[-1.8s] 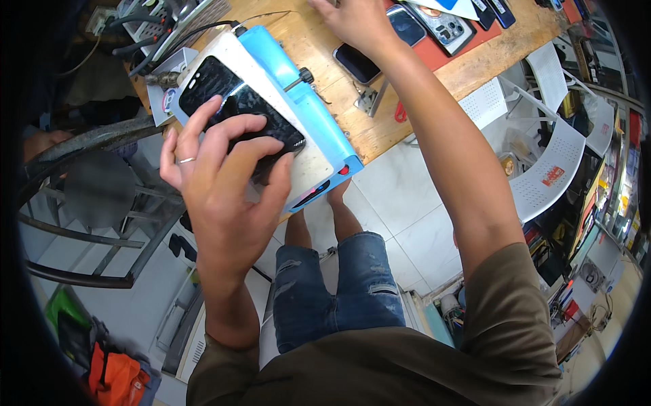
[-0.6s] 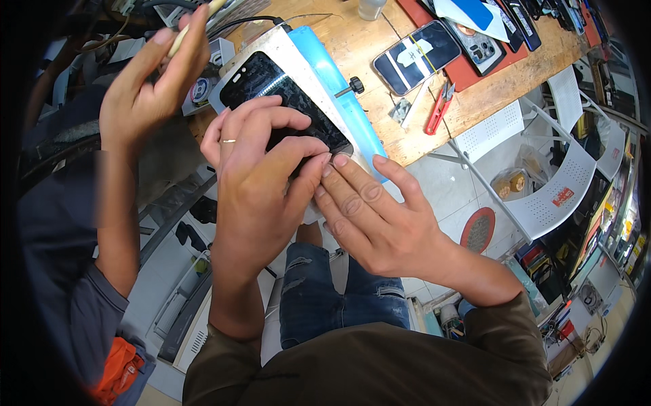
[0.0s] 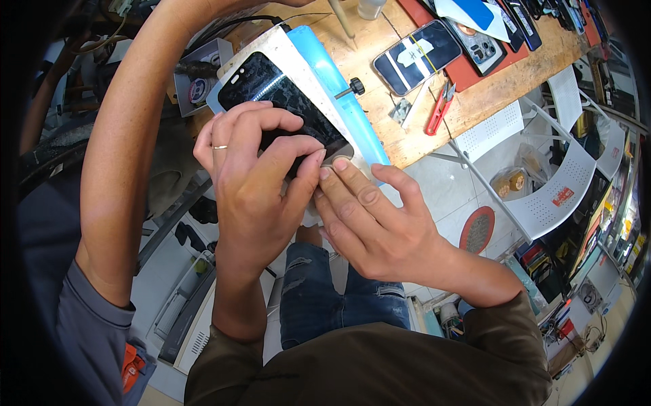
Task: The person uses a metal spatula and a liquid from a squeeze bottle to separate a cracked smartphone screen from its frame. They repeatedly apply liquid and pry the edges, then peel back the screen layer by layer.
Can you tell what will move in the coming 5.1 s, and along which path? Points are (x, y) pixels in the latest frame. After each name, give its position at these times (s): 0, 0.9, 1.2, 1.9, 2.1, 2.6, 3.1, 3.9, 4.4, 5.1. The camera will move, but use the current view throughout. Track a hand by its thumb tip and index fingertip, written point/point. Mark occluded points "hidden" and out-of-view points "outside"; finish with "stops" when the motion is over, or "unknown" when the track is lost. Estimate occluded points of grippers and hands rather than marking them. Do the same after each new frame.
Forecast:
left hand: (307, 156)/(306, 149) (295, 146)/(291, 137) (297, 146)/(297, 139) (293, 137)/(290, 129) (290, 134)/(287, 126) (289, 136)/(285, 127) (314, 184)/(290, 141) (287, 128)/(272, 125) (288, 137)/(279, 130) (288, 151)/(280, 143)
right hand: (338, 225)/(332, 196) (334, 226)/(331, 197) (327, 228)/(325, 198) (328, 222)/(324, 187) (327, 223)/(325, 187) (322, 223)/(319, 183) (330, 206)/(320, 173) (330, 212)/(320, 173) (328, 213)/(320, 179) (363, 5)/outside

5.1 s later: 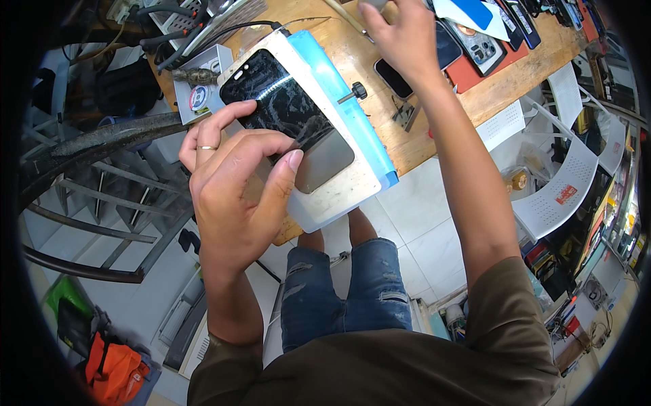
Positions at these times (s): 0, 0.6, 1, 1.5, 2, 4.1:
clear squeeze bottle with needle tip: (376, 5) (416, 206) (401, 206) (455, 145) (379, 13) (379, 13)
left hand: (291, 158)/(283, 150) (285, 151)/(275, 147) (280, 148)/(272, 143) (282, 148)/(274, 143) (283, 148)/(276, 142) (269, 108)/(253, 104)
right hand: (362, 8)/outside (403, 223)/(403, 178) (381, 217)/(384, 178) (439, 162)/(438, 104) (398, 20)/outside unknown

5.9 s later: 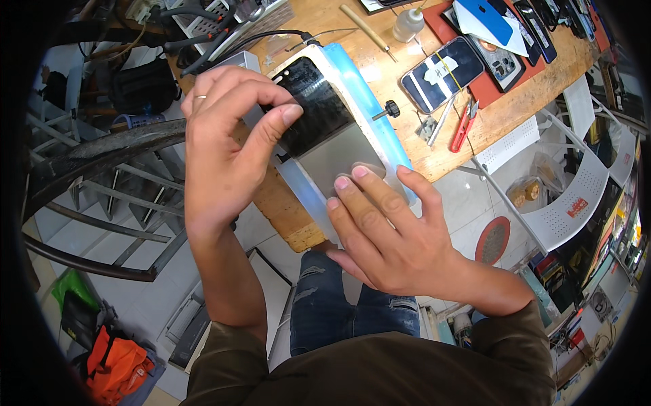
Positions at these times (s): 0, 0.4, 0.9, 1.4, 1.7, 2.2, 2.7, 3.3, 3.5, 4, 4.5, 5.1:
clear squeeze bottle with needle tip: (408, 25) (408, 25) (408, 25) (408, 25) (416, 9) (434, 229) (464, 215) (402, 17) stops
thin tinted transparent screen film: (313, 107) (335, 122) (336, 132) (332, 126) (329, 125) (332, 126) (331, 126) (330, 123) (334, 124) (331, 123) (331, 121) (328, 116)
smartphone display panel: (324, 132) (339, 146) (338, 152) (345, 148) stops
left hand: (290, 105)/(279, 99) (322, 154)/(321, 147) (345, 195)/(334, 159) (328, 155)/(318, 144) (325, 151)/(311, 141) (326, 155)/(317, 145) (324, 156)/(316, 146) (325, 152)/(312, 140) (328, 152)/(315, 140) (323, 140)/(308, 134) (315, 128)/(299, 123) (310, 121)/(295, 116)
right hand: (342, 243)/(342, 197) (340, 244)/(345, 195) (342, 236)/(345, 187) (434, 63)/(452, 34) (407, 27)/(421, 3) (431, 243)/(416, 209) (460, 211)/(447, 171) (425, 40)/(441, 12) (372, 232)/(372, 181) (351, 251)/(348, 192) (352, 255)/(348, 192) (351, 257)/(352, 194)

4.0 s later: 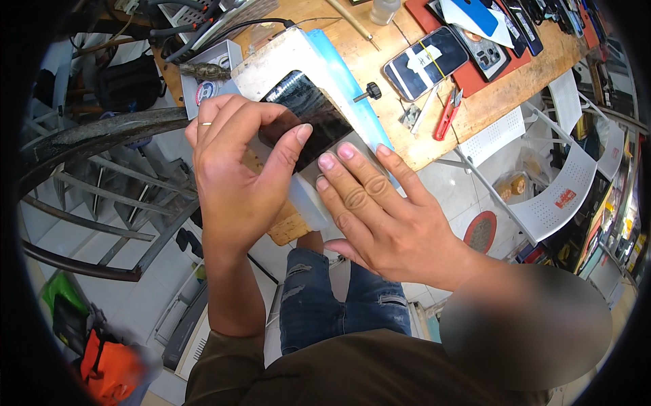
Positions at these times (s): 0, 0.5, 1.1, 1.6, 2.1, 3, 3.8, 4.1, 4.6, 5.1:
clear squeeze bottle with needle tip: (384, 10) (384, 10) (384, 10) (384, 10) (384, 10) (384, 10) (429, 75) (409, 226) (393, 214) (468, 86)
thin tinted transparent screen film: (310, 115) (310, 113) (307, 108) (302, 104) (297, 98) (296, 99) (298, 105) (297, 103) stops
left hand: (302, 132)/(286, 126) (294, 120)/(277, 115) (289, 113)/(273, 108) (282, 107)/(261, 103) (278, 100)/(260, 97) (280, 106)/(261, 97) (289, 120)/(270, 110) (287, 116)/(268, 110) stops

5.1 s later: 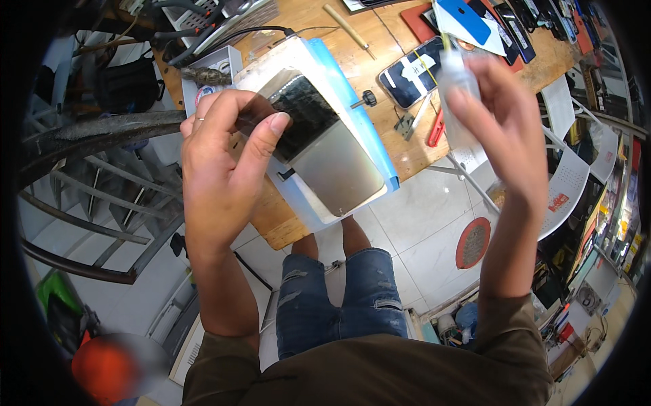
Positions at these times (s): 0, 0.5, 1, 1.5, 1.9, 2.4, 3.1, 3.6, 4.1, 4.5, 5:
clear squeeze bottle with needle tip: (459, 93) (381, 16) stops
thin tinted transparent screen film: (294, 106) (297, 105) (295, 99) (293, 91) (292, 89) (288, 84) (284, 78) (279, 76) (276, 73) (274, 72) (273, 68)
left hand: (282, 119)/(263, 115) (284, 118)/(266, 115) (279, 110)/(263, 101) (278, 99)/(256, 93) (278, 97)/(259, 91) unknown
right hand: (432, 97)/(435, 69) (411, 50)/(420, 28) (325, 239)/(314, 177) (326, 247)/(315, 182) (324, 248)/(319, 183) unknown

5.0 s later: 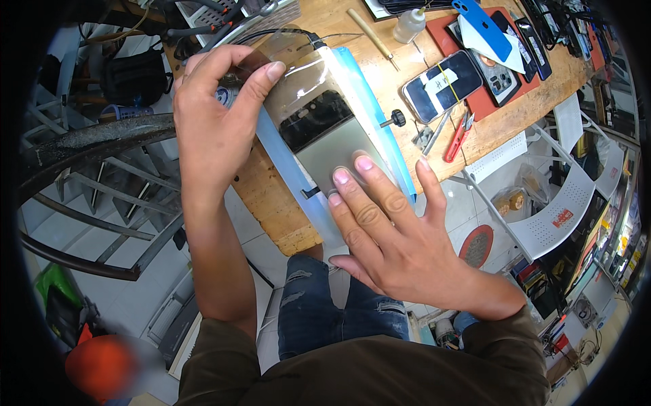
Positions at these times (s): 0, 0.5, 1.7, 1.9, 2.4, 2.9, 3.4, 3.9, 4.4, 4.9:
clear squeeze bottle with needle tip: (409, 25) (409, 25) (409, 25) (409, 25) (409, 25) (409, 25) (410, 26) (429, 223) (399, 196) (415, 29)
thin tinted transparent screen film: (297, 75) (308, 84) (304, 77) (303, 76) (300, 72) (304, 75) (296, 86) (293, 90) (291, 92) (286, 90)
left hand: (278, 70)/(259, 64) (293, 90)/(277, 66) (292, 103)/(256, 45) (289, 97)/(254, 43) (286, 89)/(251, 38) (287, 94)/(257, 41) (294, 112)/(254, 48) (292, 112)/(260, 47) (287, 114)/(253, 49) (285, 112)/(254, 54)
right hand: (340, 264)/(341, 205) (373, 204)/(367, 163) (320, 250)/(327, 160) (319, 254)/(326, 163) (318, 254)/(325, 162) (318, 253)/(325, 164) (402, 32)/(428, 4) (409, 245)/(410, 179) (388, 214)/(390, 174) (413, 29)/(428, 8)

